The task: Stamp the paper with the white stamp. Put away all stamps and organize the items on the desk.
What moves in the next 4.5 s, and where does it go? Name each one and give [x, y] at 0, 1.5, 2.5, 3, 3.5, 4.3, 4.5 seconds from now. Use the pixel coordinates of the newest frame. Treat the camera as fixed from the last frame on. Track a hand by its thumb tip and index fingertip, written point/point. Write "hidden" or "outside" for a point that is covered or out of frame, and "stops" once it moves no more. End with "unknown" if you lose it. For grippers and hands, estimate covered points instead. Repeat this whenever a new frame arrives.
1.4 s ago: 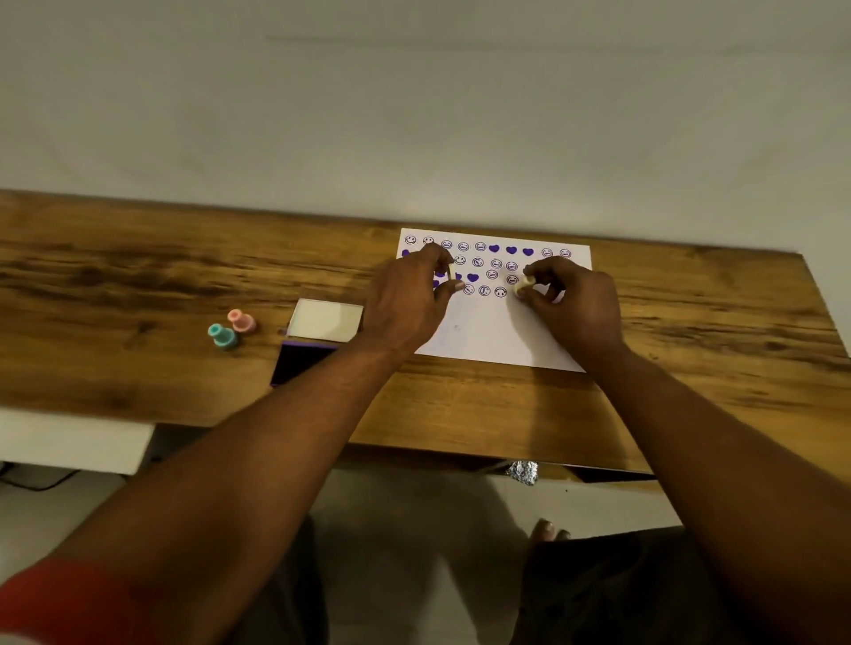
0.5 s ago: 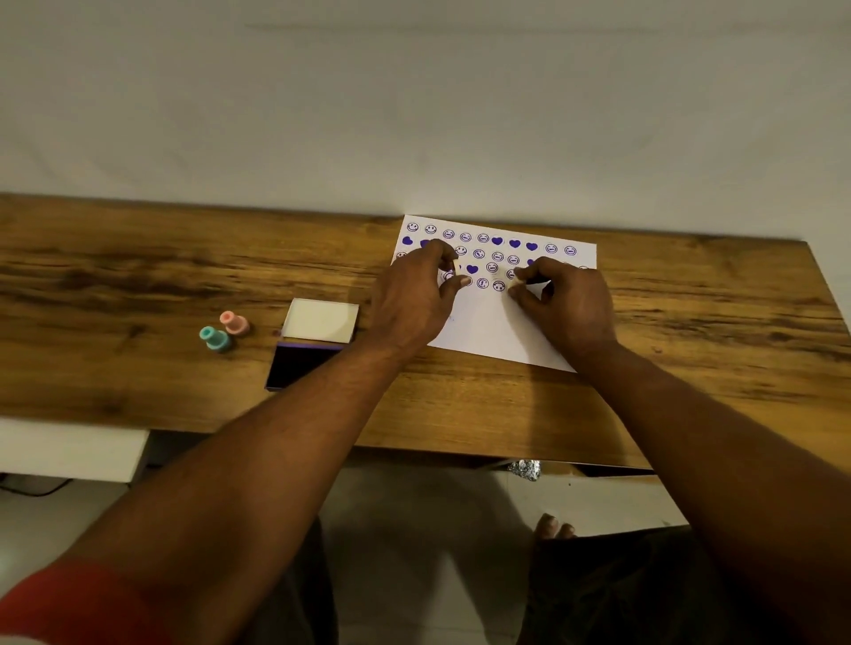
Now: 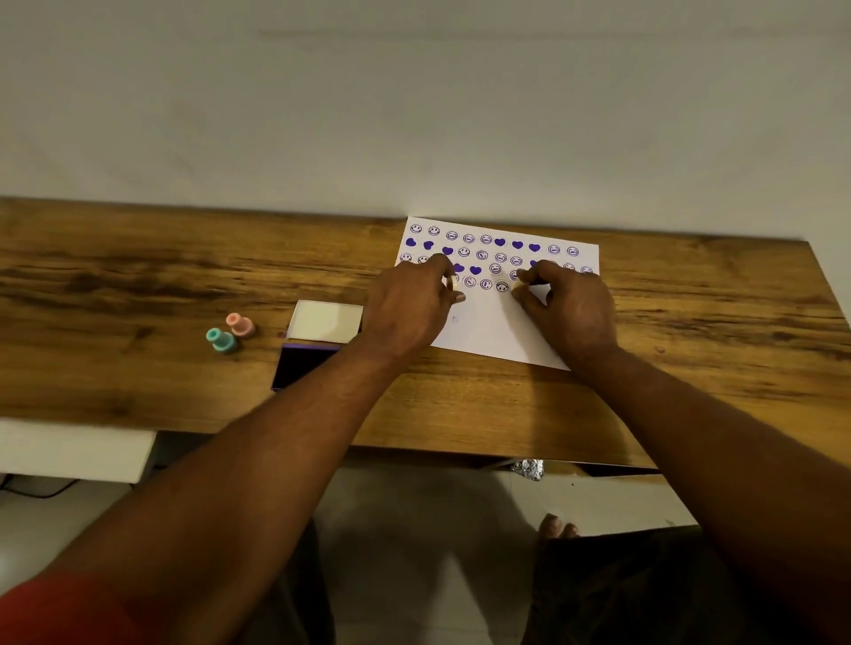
white stamp: [520, 285] [557, 241] [449, 248] [436, 253] [407, 260] [217, 353] [210, 370]
small white stamp cap: [453, 282] [449, 280] [428, 257] [422, 256] [395, 264] hidden hidden
left hand: [462, 284]/[447, 268] [461, 282]/[447, 264] [437, 265]/[426, 250] [425, 264]/[417, 248] [401, 273]/[388, 253] [142, 283]/[125, 272] [133, 285]/[116, 273]
right hand: [520, 288]/[526, 281] [548, 243]/[566, 234] [449, 257]/[461, 242] [435, 256]/[447, 246] [405, 258]/[411, 255] [208, 359]/[207, 334] [199, 371]/[198, 344]

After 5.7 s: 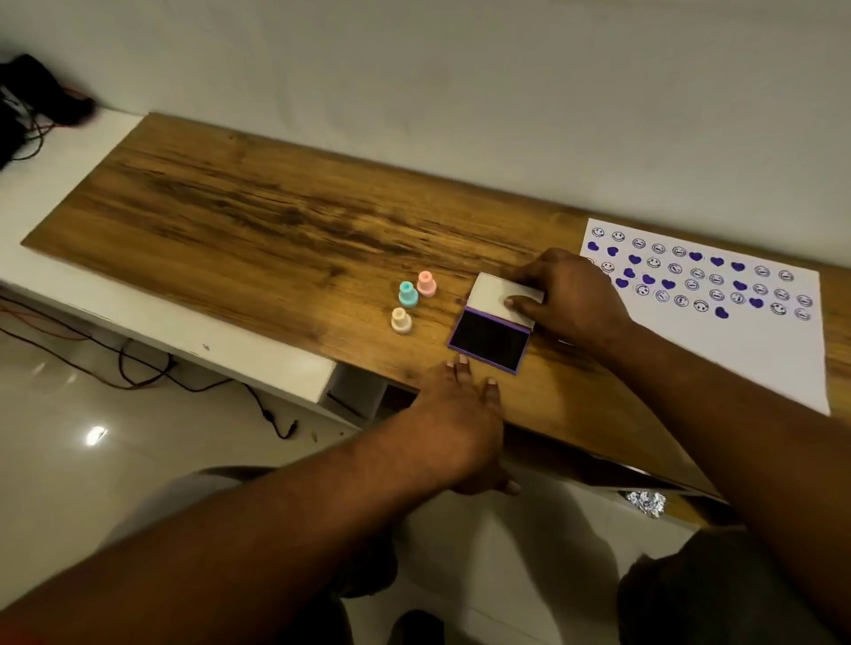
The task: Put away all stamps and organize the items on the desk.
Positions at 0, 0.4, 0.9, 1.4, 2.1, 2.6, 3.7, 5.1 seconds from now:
purple ink pad with white lid: [496, 323] [492, 322] [480, 335] [472, 336] [475, 333] [488, 322] [490, 280] [509, 230]
left hand: [511, 484]/[493, 376] [520, 480]/[495, 367] [520, 478]/[490, 362] [515, 481]/[489, 372] [519, 477]/[476, 397] [508, 443]/[470, 350] [524, 429]/[486, 364] [406, 292]/[391, 272]
right hand: [507, 296]/[510, 268] [505, 289]/[513, 275] [479, 333]/[483, 310] [461, 354]/[471, 311] [468, 355]/[467, 303] [511, 328]/[471, 305] [473, 303]/[489, 277] [440, 293]/[433, 256]

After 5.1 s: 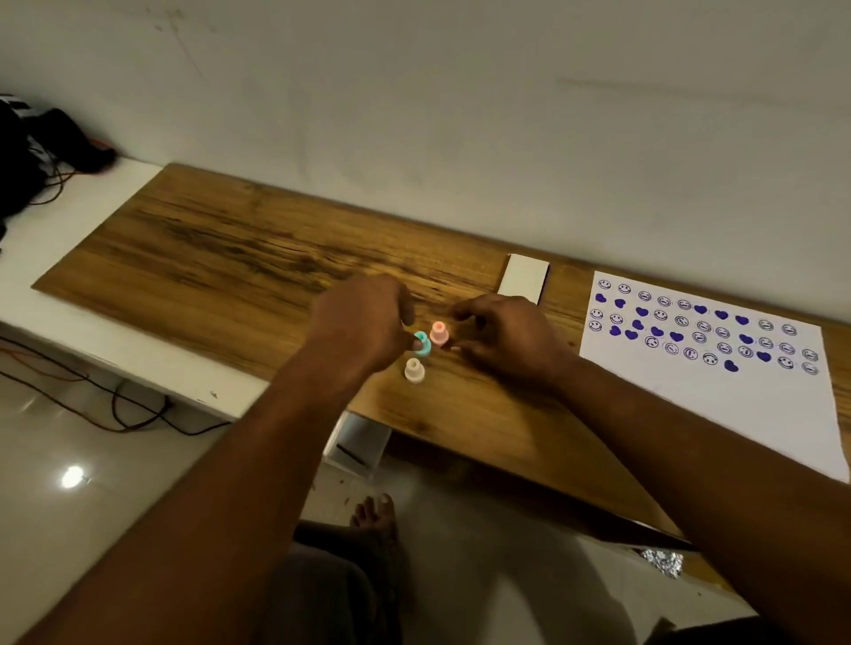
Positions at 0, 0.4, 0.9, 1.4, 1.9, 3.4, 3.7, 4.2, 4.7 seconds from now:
white stamp: [415, 370] [415, 370] [415, 370] [415, 370] [415, 370] [420, 362] [457, 317] [474, 284] [474, 283]
pink stamp: [439, 332] [439, 328] [486, 253] [491, 248] stops
teal stamp: [422, 343] [422, 343] [422, 343] [424, 341] [454, 297] [482, 266] stops
left hand: [424, 345]/[409, 325] [405, 347]/[403, 320] [415, 361]/[420, 329] [420, 359]/[423, 329] [453, 313]/[454, 290] [481, 279]/[481, 256] [466, 280]/[469, 254] [459, 277]/[462, 257] [459, 278]/[463, 257]
right hand: [455, 344]/[448, 307] [437, 332]/[435, 314] [486, 255]/[492, 248] [488, 250]/[498, 242] [521, 308]/[519, 298] [416, 362]/[425, 346] [453, 316]/[462, 307] [476, 281]/[493, 285] [474, 281]/[492, 283]

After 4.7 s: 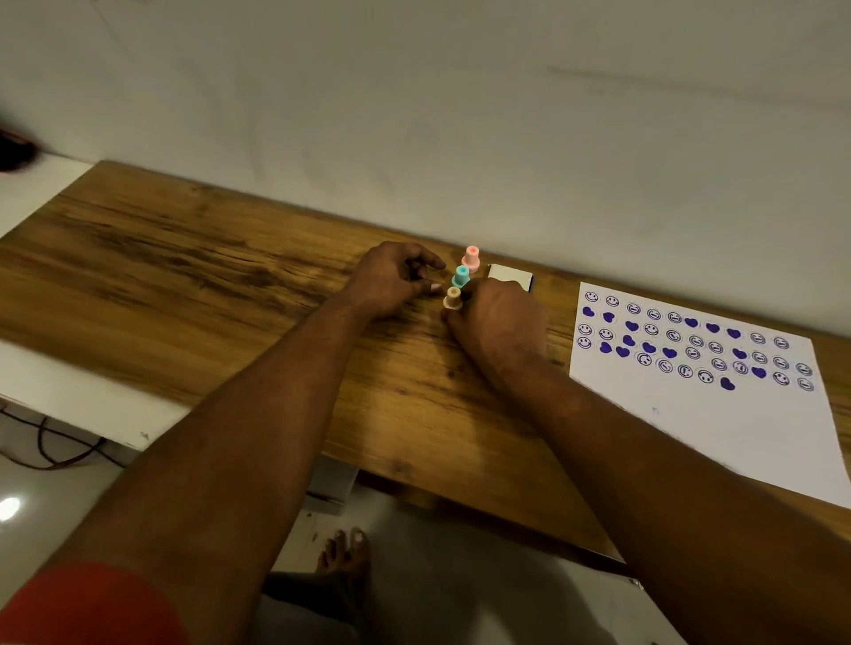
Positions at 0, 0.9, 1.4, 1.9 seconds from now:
white stamp: [452, 298] [471, 304] stops
white paper with purple prints: [705, 386] [766, 400] stops
left hand: [436, 292]/[439, 267] [657, 477]/[649, 389] [649, 474]/[631, 388] [648, 475]/[628, 387]
right hand: [452, 296]/[472, 297] [736, 430]/[800, 373] [729, 428]/[795, 376] [728, 428]/[790, 372]

